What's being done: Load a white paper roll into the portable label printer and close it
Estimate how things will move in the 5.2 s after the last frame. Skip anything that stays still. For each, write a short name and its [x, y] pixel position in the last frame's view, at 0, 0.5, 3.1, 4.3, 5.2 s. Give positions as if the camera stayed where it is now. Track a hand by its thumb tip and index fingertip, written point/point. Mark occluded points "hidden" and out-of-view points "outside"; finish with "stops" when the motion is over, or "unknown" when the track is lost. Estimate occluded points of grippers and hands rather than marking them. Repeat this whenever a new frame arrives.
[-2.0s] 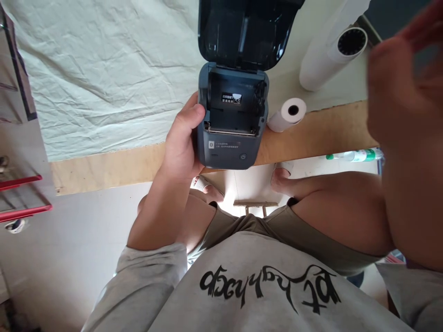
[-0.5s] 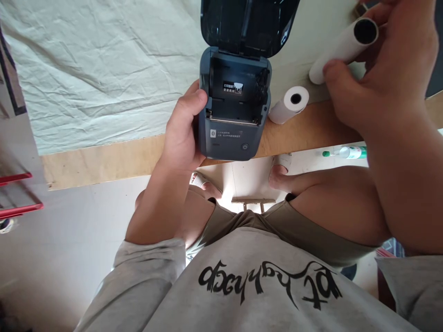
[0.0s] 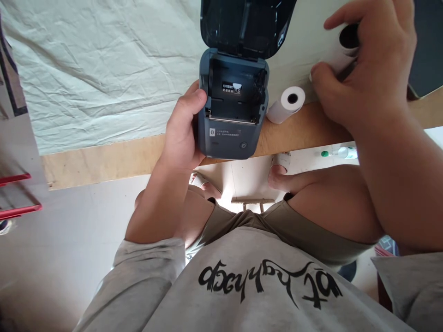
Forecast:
dark portable label printer: [233, 101] [228, 103] [227, 110] [225, 104] [226, 108]
white paper roll with wide black core: [336, 55] [259, 75] [227, 142] [227, 100] [303, 61]
left hand: [180, 86]/[225, 87] [210, 99]/[216, 77] [220, 120]/[219, 82] [193, 87]/[213, 84] [198, 87]/[212, 85]
right hand: [323, 79]/[324, 31] [268, 80]/[260, 33] [292, 79]/[282, 37] [279, 49]/[251, 50] unknown

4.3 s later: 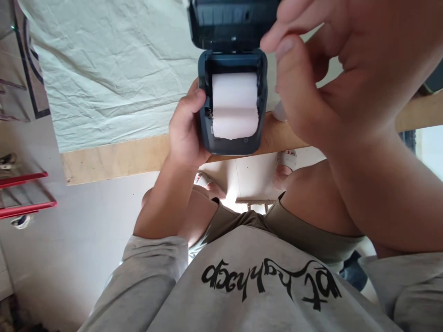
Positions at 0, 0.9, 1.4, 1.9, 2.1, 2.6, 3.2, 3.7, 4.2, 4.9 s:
dark portable label printer: [233, 100] [233, 103] [237, 101] [238, 101] [238, 100] [237, 101] [235, 103] [232, 105] [239, 105] [239, 107]
white paper roll with wide black core: [235, 95] [310, 56] [343, 39] [326, 48] stops
white paper roll with narrow core: [280, 111] [280, 111] [280, 111] [280, 111] [286, 102] [287, 95] [249, 79] [230, 115] [242, 113] [237, 137]
left hand: [203, 83]/[221, 80] [207, 84]/[221, 81] [210, 82]/[227, 81] [212, 83]/[228, 81] [212, 82]/[226, 81] [212, 82]/[227, 84] [224, 104]/[223, 79] [222, 110]/[217, 59] [232, 136]/[213, 52] [230, 95]/[232, 85]

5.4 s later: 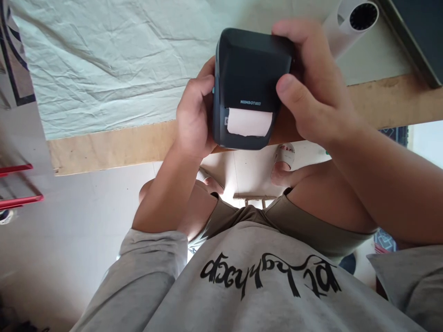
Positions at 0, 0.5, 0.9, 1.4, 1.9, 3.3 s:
white paper roll with narrow core: [249, 123] [247, 122] [250, 114] [256, 86] [258, 97] [306, 90]
left hand: [217, 69]/[240, 69] [220, 77]/[231, 70] [211, 61]/[232, 56] [223, 74]/[248, 56] [236, 77]/[246, 58] [238, 69]/[249, 65]
right hand: [276, 94]/[265, 40] [262, 121]/[259, 38] [272, 110]/[280, 18] [274, 69]/[269, 46] [268, 103]/[259, 73] unknown

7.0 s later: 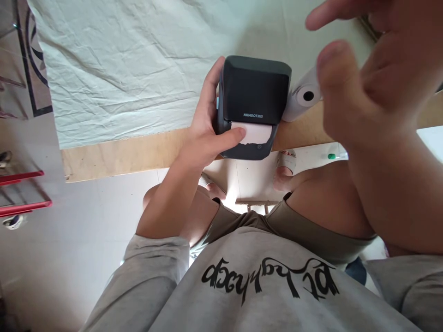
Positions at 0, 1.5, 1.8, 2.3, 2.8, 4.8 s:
dark portable label printer: [252, 106] [247, 102] [246, 104] [245, 102] [245, 101] [249, 100]
white paper roll with wide black core: [251, 132] [248, 127] [248, 128] [248, 118] [249, 97] [341, 39]
left hand: [241, 138]/[229, 60] [219, 96]/[230, 88] [221, 97]/[230, 89] [215, 83]/[228, 85] [225, 81]/[246, 81] [227, 78]/[247, 81]

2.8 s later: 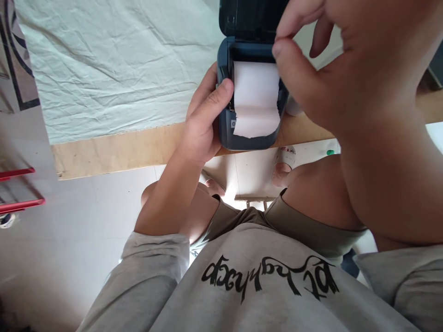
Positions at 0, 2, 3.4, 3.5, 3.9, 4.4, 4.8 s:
white paper roll with wide black core: [256, 88] [362, 20] stops
white paper roll with narrow core: [293, 107] [293, 107] [314, 100] [318, 98] [328, 95] hidden [267, 60]
left hand: [232, 67]/[255, 68] [234, 64]/[255, 68] [238, 68]/[250, 72] [238, 66]/[251, 75] [243, 69]/[253, 68] [240, 72]/[251, 68] [233, 77]/[243, 67]
right hand: [289, 39]/[279, 37] [297, 105]/[324, 76] [303, 119]/[306, 87] [313, 120]/[309, 83] [315, 119]/[316, 73] [322, 99]/outside [266, 87]/[266, 51]

